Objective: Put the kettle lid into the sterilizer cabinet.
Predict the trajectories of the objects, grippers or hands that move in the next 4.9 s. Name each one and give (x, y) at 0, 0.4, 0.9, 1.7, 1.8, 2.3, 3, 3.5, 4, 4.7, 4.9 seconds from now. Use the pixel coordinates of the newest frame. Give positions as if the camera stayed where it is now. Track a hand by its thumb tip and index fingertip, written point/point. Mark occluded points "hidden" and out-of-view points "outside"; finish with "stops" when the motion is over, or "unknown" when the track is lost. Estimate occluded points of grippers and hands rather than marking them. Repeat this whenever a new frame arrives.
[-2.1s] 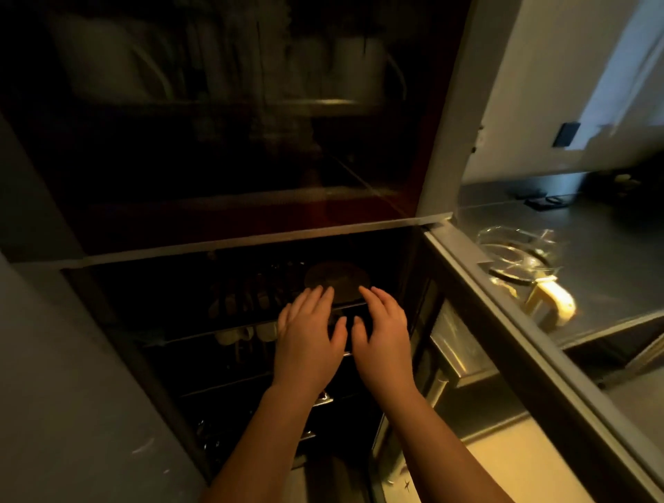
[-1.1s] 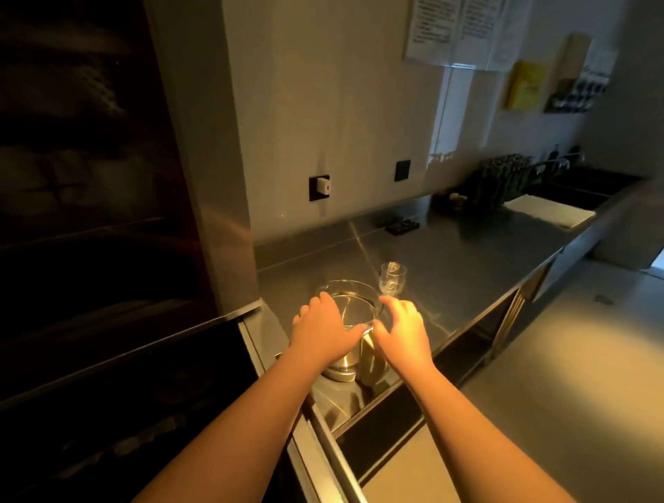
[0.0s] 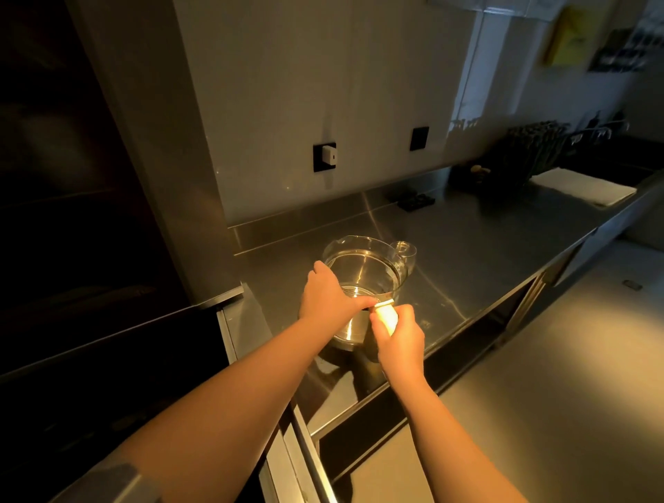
glass kettle with cream handle: (362, 287) (359, 249) (253, 307) outside outside outside outside outside outside outside outside
left hand: (378, 299)/(327, 266) (380, 255)/(299, 199) (297, 290)/(155, 194) outside outside outside outside outside outside outside outside
right hand: (374, 310)/(387, 309) (383, 270)/(403, 269) (314, 323)/(351, 314) outside outside outside outside outside outside outside outside

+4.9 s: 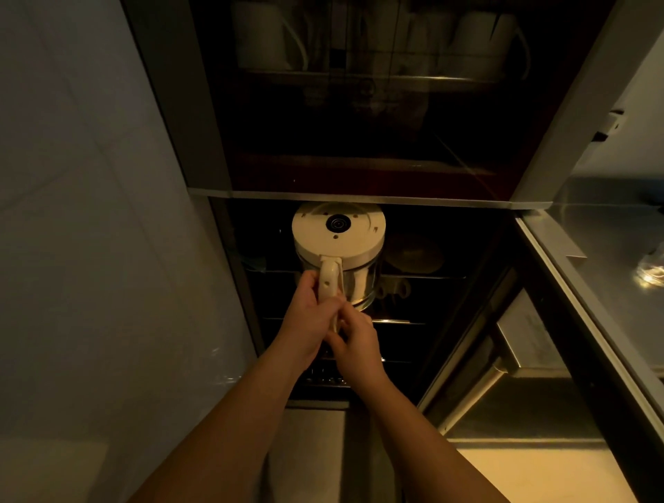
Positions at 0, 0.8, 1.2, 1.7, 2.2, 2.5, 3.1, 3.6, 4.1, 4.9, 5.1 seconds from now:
glass kettle with cream handle: (339, 254) (328, 240) (327, 234) (324, 230) (333, 233) (339, 230) (331, 234) (330, 230) (336, 229) (343, 226) (343, 226)
left hand: (343, 294)/(338, 272) (340, 271)/(334, 248) (334, 269)/(327, 247) (333, 257)/(326, 242) (356, 268)/(350, 241) (356, 274)/(356, 244) (358, 278)/(354, 250) (342, 274)/(330, 245) (348, 271)/(338, 244) (366, 276)/(348, 240) (427, 280)/(405, 238)
right hand: (320, 327)/(322, 295) (324, 300)/(323, 277) (329, 277)/(328, 257) (330, 260)/(337, 245) (355, 271)/(366, 247) (372, 276)/(375, 246) (370, 281)/(371, 253) (353, 288)/(361, 260) (364, 274)/(370, 264) (385, 280)/(389, 241) (433, 265)/(427, 221)

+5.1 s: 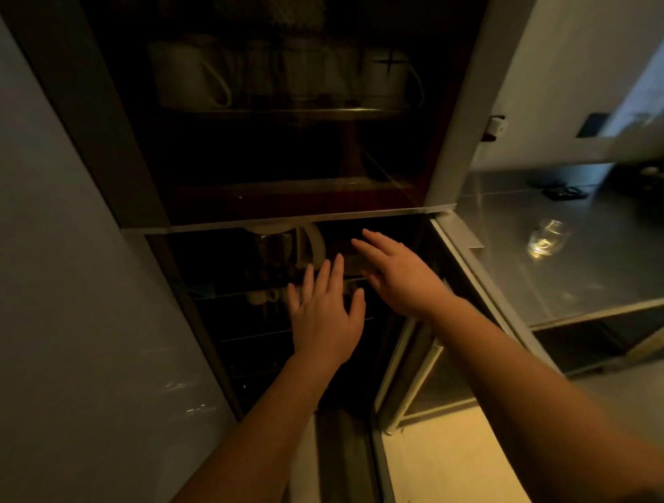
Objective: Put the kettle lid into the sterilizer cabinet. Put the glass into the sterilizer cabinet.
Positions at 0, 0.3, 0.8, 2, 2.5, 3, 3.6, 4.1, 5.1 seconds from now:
lower sterilizer cabinet door: (462, 384) (462, 384) (540, 404) (341, 384) (327, 371) (322, 345) (316, 332) (319, 336) (301, 318)
left hand: (359, 285)/(336, 251) (472, 293)/(435, 248) (533, 331)/(491, 271) (352, 299)/(374, 255) (339, 278)/(336, 234) (311, 290)/(305, 250) (302, 287)/(295, 236) (308, 284)/(295, 235) (496, 343)/(473, 302)
right hand: (363, 271)/(353, 233) (474, 268)/(456, 233) (498, 302)/(473, 270) (390, 282)/(378, 252) (365, 301)/(346, 264) (349, 290)/(333, 247) (329, 283)/(322, 234) (321, 283)/(322, 234) (523, 353)/(535, 331)

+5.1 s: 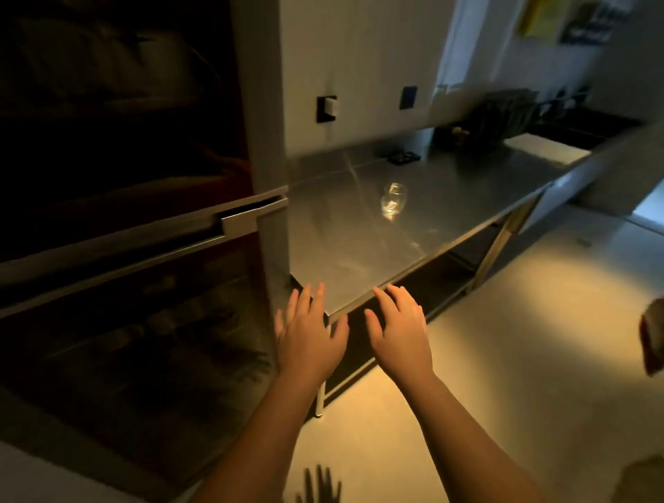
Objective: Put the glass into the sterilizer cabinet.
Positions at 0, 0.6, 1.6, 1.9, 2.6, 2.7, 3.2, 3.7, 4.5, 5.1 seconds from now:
small clear drinking glass: (393, 199) (393, 199) (393, 199) (393, 199) (390, 193) (388, 192) (368, 190) (339, 227) (255, 384) (88, 385)
left hand: (343, 308)/(320, 277) (426, 267)/(402, 244) (404, 204)/(385, 192) (403, 201)/(379, 187) (403, 192)/(386, 186) (402, 192)/(385, 186) (387, 191)/(362, 184) (354, 229)/(330, 220) (296, 367)/(224, 388) (155, 365)/(26, 390)
right hand: (367, 309)/(375, 286) (446, 268)/(448, 252) (413, 205)/(415, 194) (403, 198)/(408, 188) (393, 197)/(389, 188) (392, 197)/(388, 187) (376, 196)/(366, 182) (354, 231)/(335, 213) (293, 386)/(239, 360) (123, 373)/(63, 345)

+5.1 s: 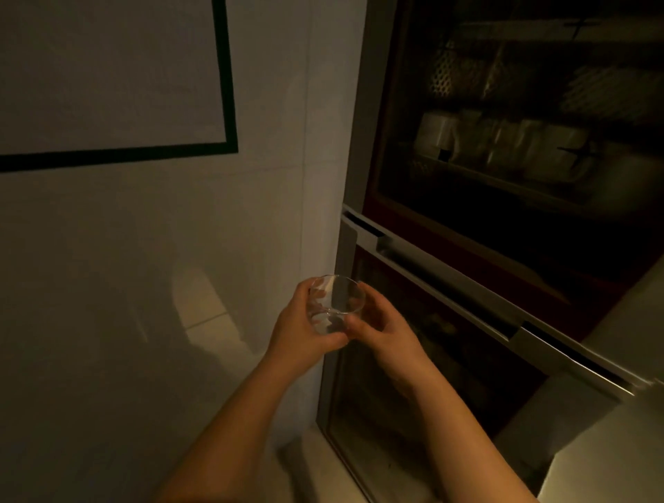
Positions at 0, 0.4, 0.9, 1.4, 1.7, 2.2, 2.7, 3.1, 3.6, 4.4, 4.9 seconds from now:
small clear drinking glass: (335, 304) (353, 263) (344, 265) (285, 282) (228, 364) outside hidden hidden hidden hidden hidden
upper sterilizer cabinet door with red-framed glass: (514, 145) (514, 145) (514, 145) (472, 148) (463, 166) (556, 201) hidden hidden hidden hidden hidden
left hand: (355, 335)/(328, 281) (372, 284)/(345, 248) (365, 282)/(338, 249) (311, 303)/(273, 261) (268, 396)/(210, 337) outside unknown
right hand: (340, 314)/(352, 281) (421, 249)/(412, 256) (440, 245)/(428, 257) (416, 274)/(396, 284) (400, 316)/(386, 312) (427, 415)/(392, 397) outside outside outside outside unknown

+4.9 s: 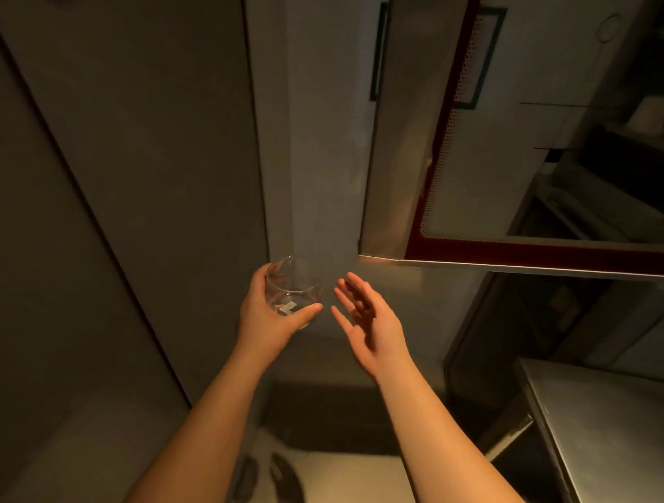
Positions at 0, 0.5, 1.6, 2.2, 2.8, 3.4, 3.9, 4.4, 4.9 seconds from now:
small clear drinking glass: (294, 288) (264, 255) (346, 196) (400, 196) (455, 206) (492, 184) (524, 168) (605, 145) (643, 131)
left hand: (319, 309)/(284, 264) (287, 273)/(254, 237) (354, 210)/(345, 185) (404, 210)/(401, 181) (452, 219)/(465, 195) (483, 199)/(508, 178) (513, 180)/(544, 159) (589, 159)/(627, 132) (642, 130)/outside
right hand: (359, 285)/(345, 277) (288, 259)/(285, 247) (354, 197)/(360, 195) (409, 201)/(415, 194) (460, 213)/(471, 207) (486, 189)/(502, 184) (517, 173)/(535, 166) (593, 157)/(631, 144) (613, 140)/outside

